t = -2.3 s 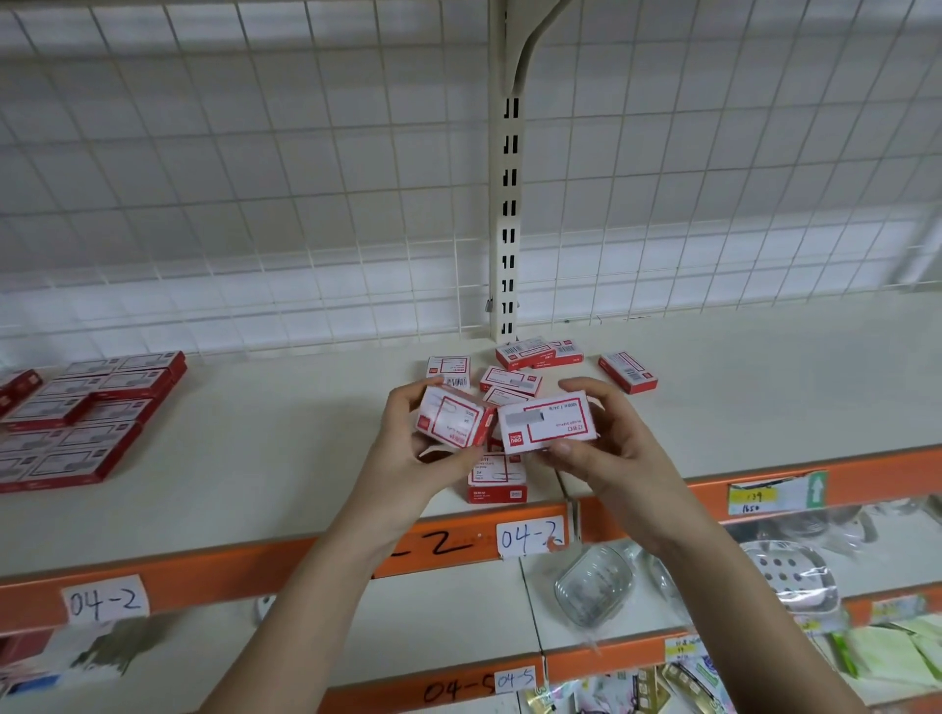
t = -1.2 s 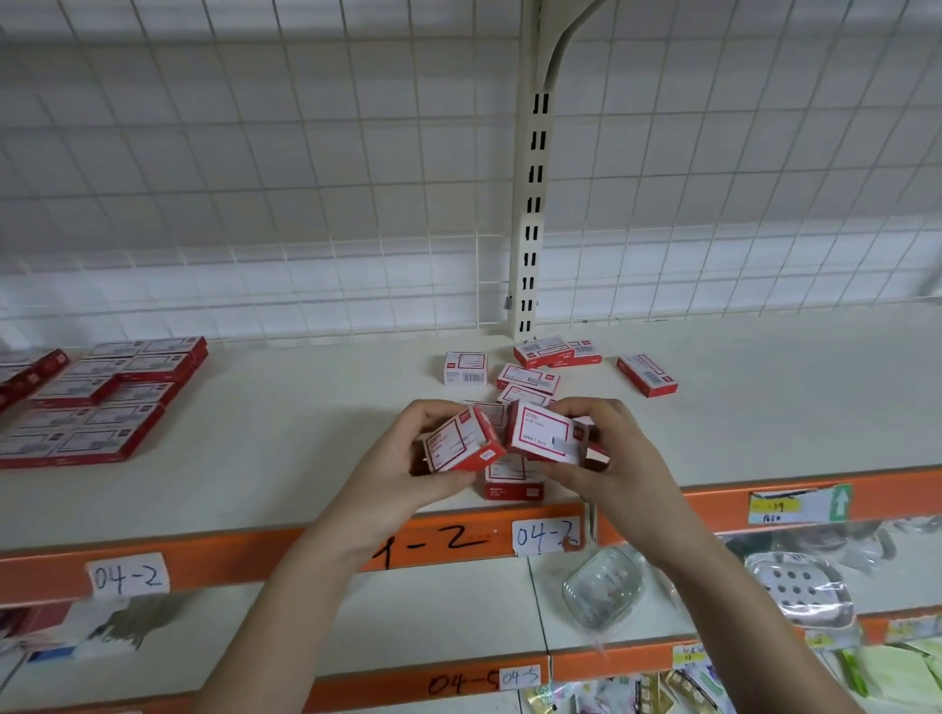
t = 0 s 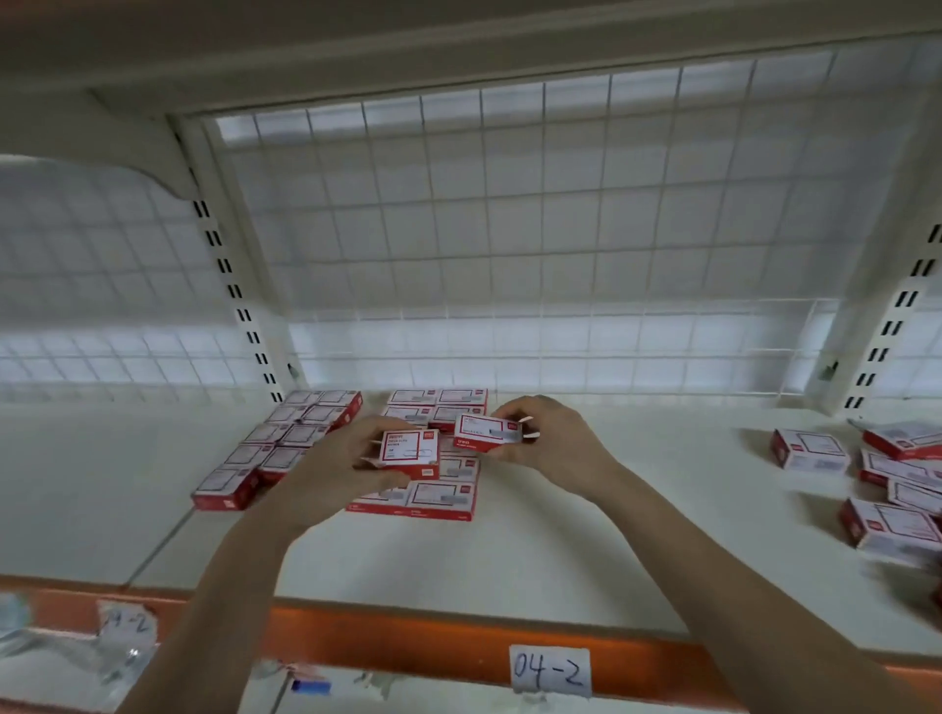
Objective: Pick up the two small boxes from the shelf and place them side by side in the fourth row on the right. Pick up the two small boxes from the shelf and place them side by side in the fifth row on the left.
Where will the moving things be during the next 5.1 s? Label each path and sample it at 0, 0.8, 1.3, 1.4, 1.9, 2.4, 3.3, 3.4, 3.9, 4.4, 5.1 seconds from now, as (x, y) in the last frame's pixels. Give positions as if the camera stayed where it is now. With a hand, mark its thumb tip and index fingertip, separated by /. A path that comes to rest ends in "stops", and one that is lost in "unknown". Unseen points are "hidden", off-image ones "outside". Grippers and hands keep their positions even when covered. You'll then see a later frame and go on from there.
red and white paper clip box: (408, 450) (377, 443) (317, 458) (296, 469) (266, 494) (263, 489) hidden hidden hidden hidden hidden
flat red and white staple box: (487, 431) (457, 434) (449, 434) (436, 433) (451, 435) stops
red and white paper clip box: (889, 529) (889, 529) (889, 529) (889, 529) (889, 529) (889, 529) (889, 529) (889, 529) (871, 522) (919, 509) outside
left hand: (410, 484)/(421, 433) (375, 465)/(384, 421) (321, 478)/(329, 432) (298, 488)/(309, 442) (266, 506)/(261, 462) (261, 497)/(266, 456) (780, 504)/(779, 449) (859, 539)/(854, 466) (906, 542)/(875, 484) (937, 536)/outside outside
right hand: (483, 453)/(490, 418) (448, 444)/(458, 410) (434, 427)/(437, 398) (413, 421)/(414, 394) (334, 441)/(336, 426) (329, 453)/(326, 439) (838, 484)/(842, 450) (937, 516)/(935, 478) outside outside outside

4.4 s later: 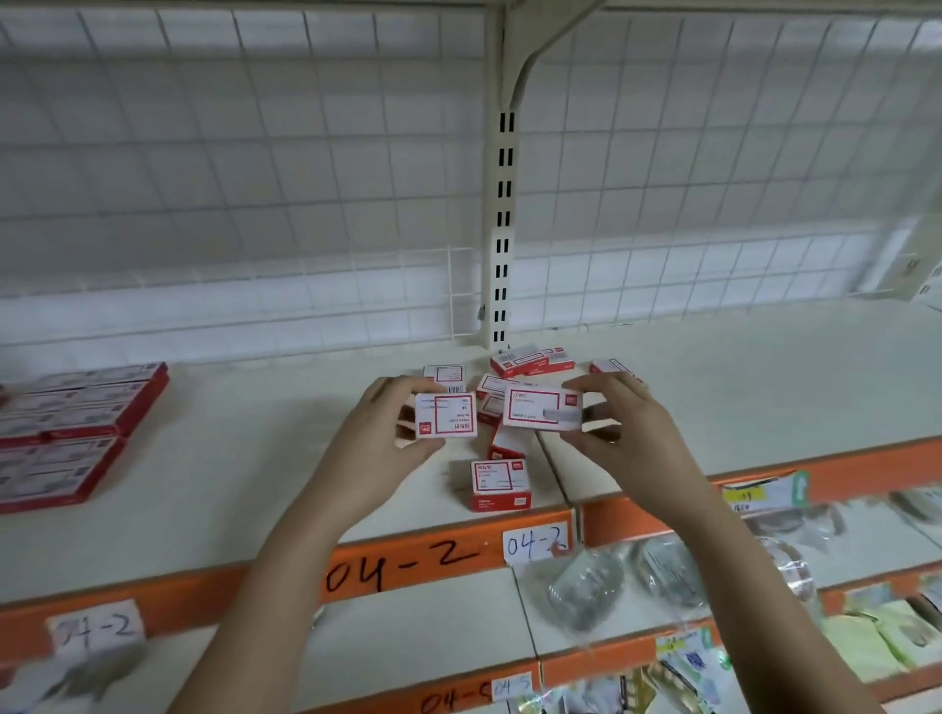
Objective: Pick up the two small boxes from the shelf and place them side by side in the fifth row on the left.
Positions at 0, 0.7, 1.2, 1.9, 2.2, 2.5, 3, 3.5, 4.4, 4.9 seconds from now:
red and white paper clip box: (446, 415) (446, 438) (439, 419) (416, 453) (333, 468) (168, 504) outside outside outside outside
flat red and white staple box: (542, 408) (532, 439) (538, 424) (505, 429) (420, 443) (281, 462) (55, 455) (14, 449) stops
left hand: (442, 434)/(446, 386) (450, 476)/(437, 412) (425, 418)/(448, 404) (425, 483)/(419, 429) (329, 494)/(316, 439) (169, 534)/(148, 476) outside outside outside outside
right hand: (562, 429)/(560, 385) (551, 470)/(556, 413) (555, 457)/(564, 403) (523, 459)/(527, 404) (437, 470)/(427, 421) (295, 485)/(273, 440) (42, 470)/(34, 435) outside/(16, 417) outside outside

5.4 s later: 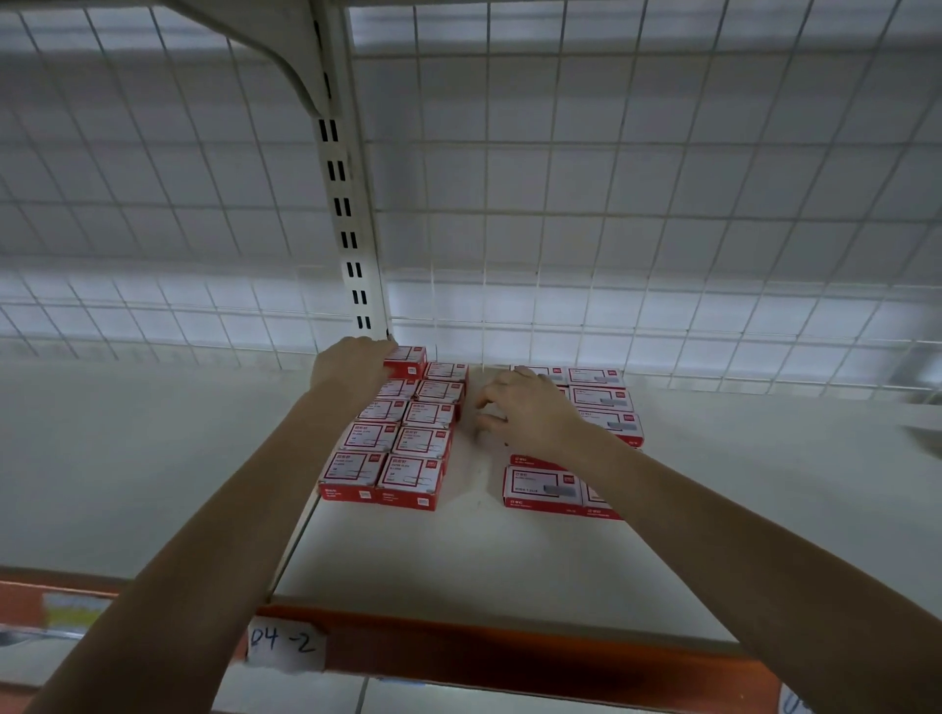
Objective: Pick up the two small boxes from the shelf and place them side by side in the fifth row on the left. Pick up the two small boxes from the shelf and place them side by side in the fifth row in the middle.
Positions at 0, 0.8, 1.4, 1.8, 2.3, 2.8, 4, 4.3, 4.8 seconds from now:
left hand: (391, 362)/(394, 346) (918, 465)/(877, 405) outside outside outside outside outside outside outside
right hand: (477, 410)/(475, 398) (941, 454)/(940, 422) outside outside outside outside outside outside outside

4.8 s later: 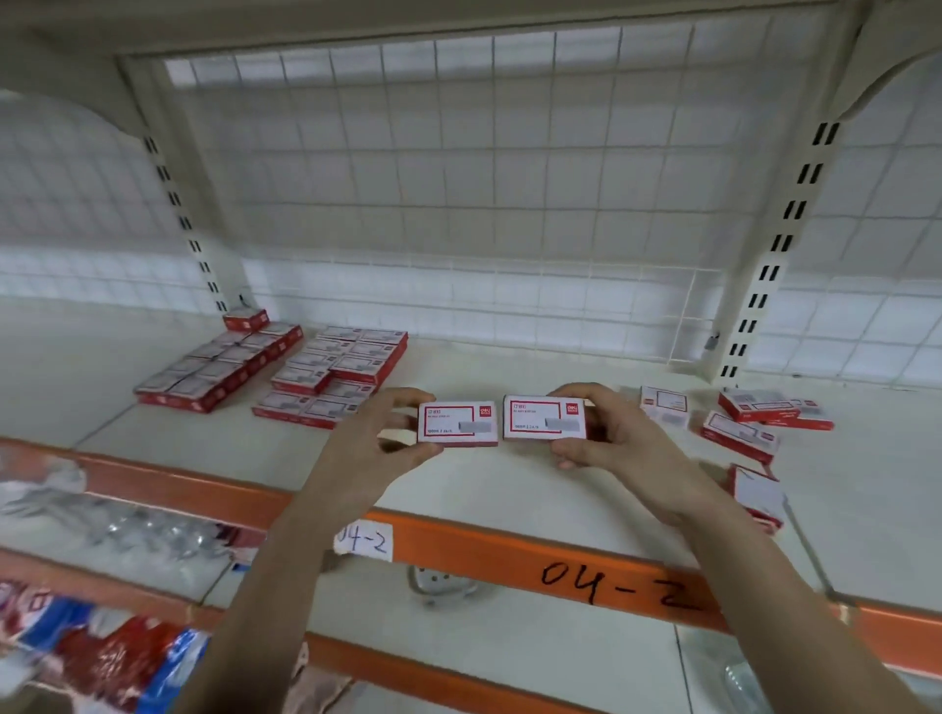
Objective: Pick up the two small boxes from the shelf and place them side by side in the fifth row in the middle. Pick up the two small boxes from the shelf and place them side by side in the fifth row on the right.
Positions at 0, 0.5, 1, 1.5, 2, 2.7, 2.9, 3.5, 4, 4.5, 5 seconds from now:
flat red and white staple box: (458, 423) (247, 366) (181, 358) (170, 345) (205, 374) (186, 372) hidden hidden hidden hidden (326, 421)
flat red and white staple box: (545, 418) (361, 379) (350, 381) (352, 385) (342, 384) stops
red and white paper clip box: (664, 406) (664, 406) (664, 406) (664, 406) (664, 406) (664, 406) (664, 406) (670, 410) (652, 407) (646, 423) (677, 460)
red and white paper clip box: (755, 493) (755, 493) (755, 493) (755, 493) (755, 493) (755, 493) (755, 493) (755, 493) (745, 488) (746, 470) (769, 474)
left hand: (440, 446)/(435, 402) (264, 395)/(261, 357) (224, 388)/(216, 355) (230, 372)/(227, 340) (256, 401)/(262, 369) (269, 377)/(281, 348) (364, 356)/(380, 329) (667, 429)/(672, 390) (653, 423)/(645, 388) (656, 448)/(661, 407) (696, 491)/(697, 430)
right hand: (556, 450)/(548, 408) (356, 391)/(358, 366) (338, 393)/(357, 362) (341, 393)/(359, 365) (334, 376)/(358, 351) (351, 380)/(366, 356) (419, 391)/(433, 364) (739, 486)/(752, 446) (717, 490)/(727, 478) (740, 477)/(743, 440) (797, 453)/(746, 438)

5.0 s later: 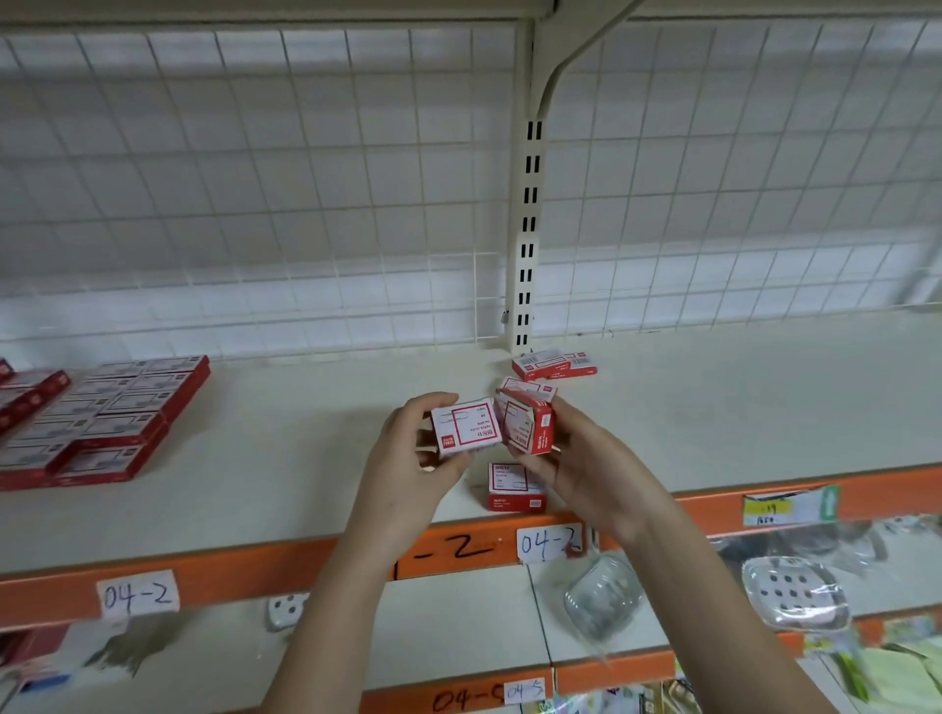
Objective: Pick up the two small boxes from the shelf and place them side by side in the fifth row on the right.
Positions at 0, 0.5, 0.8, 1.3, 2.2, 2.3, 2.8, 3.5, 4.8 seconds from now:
red and white paper clip box: (467, 427) (474, 446) (465, 435) (498, 444) (466, 451) (464, 449) (472, 463) (468, 465) outside
red and white paper clip box: (525, 421) (536, 430) (533, 437) (555, 437) (543, 458) (543, 457) (547, 456) (540, 429) (23, 411)
left hand: (471, 451)/(460, 397) (516, 471)/(471, 410) (502, 457)/(470, 407) (486, 479)/(487, 404) (484, 481)/(468, 420) (477, 482)/(460, 426) (469, 504)/(471, 442) (466, 501)/(469, 439) outside
right hand: (539, 398)/(506, 395) (524, 446)/(507, 425) (527, 445)/(511, 421) (548, 443)/(529, 427) (528, 487)/(548, 433) (526, 483)/(550, 435) (523, 480)/(552, 431) (539, 440)/(539, 401) (39, 433)/(61, 393)

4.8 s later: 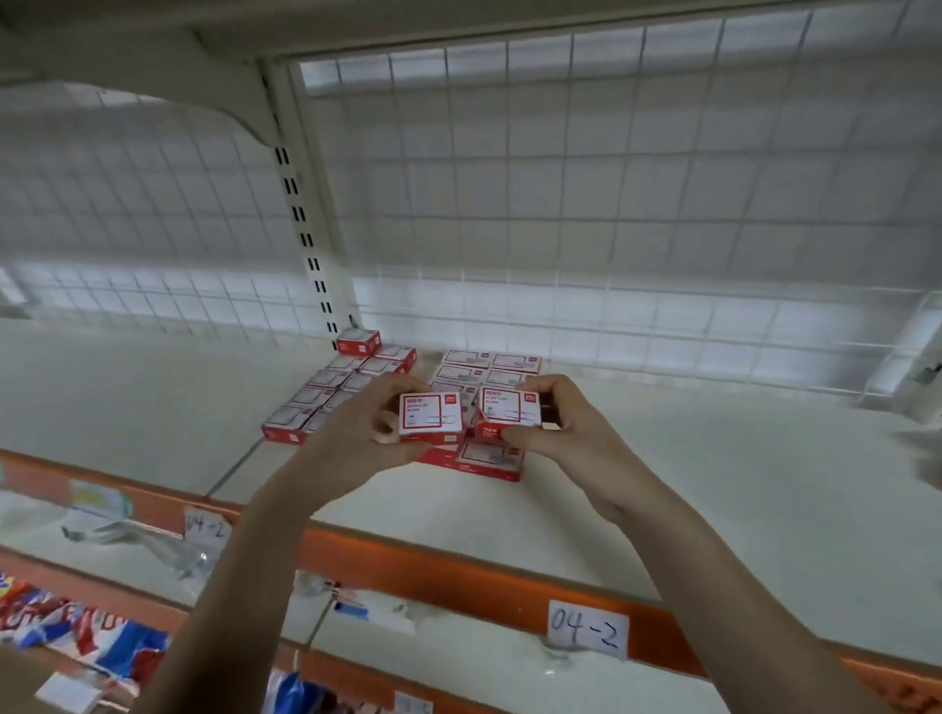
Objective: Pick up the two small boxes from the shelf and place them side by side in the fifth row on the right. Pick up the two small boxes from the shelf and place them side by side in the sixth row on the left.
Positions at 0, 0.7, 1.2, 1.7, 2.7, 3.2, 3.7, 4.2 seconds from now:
red and white paper clip box: (430, 415) (323, 344) (307, 339) (327, 352) (325, 351) hidden hidden hidden
red and white paper clip box: (508, 411) (392, 333) (379, 338) (378, 338) (372, 340) hidden hidden hidden
left hand: (438, 449)/(437, 393) (339, 366)/(339, 335) (319, 357)/(323, 328) (331, 365)/(340, 334) (511, 366)/(522, 340) (862, 483)/(853, 448) outside outside
right hand: (503, 431)/(510, 392) (387, 342)/(409, 324) (376, 341)/(403, 327) (376, 346)/(406, 326) (545, 376)/(553, 343) outside outside outside

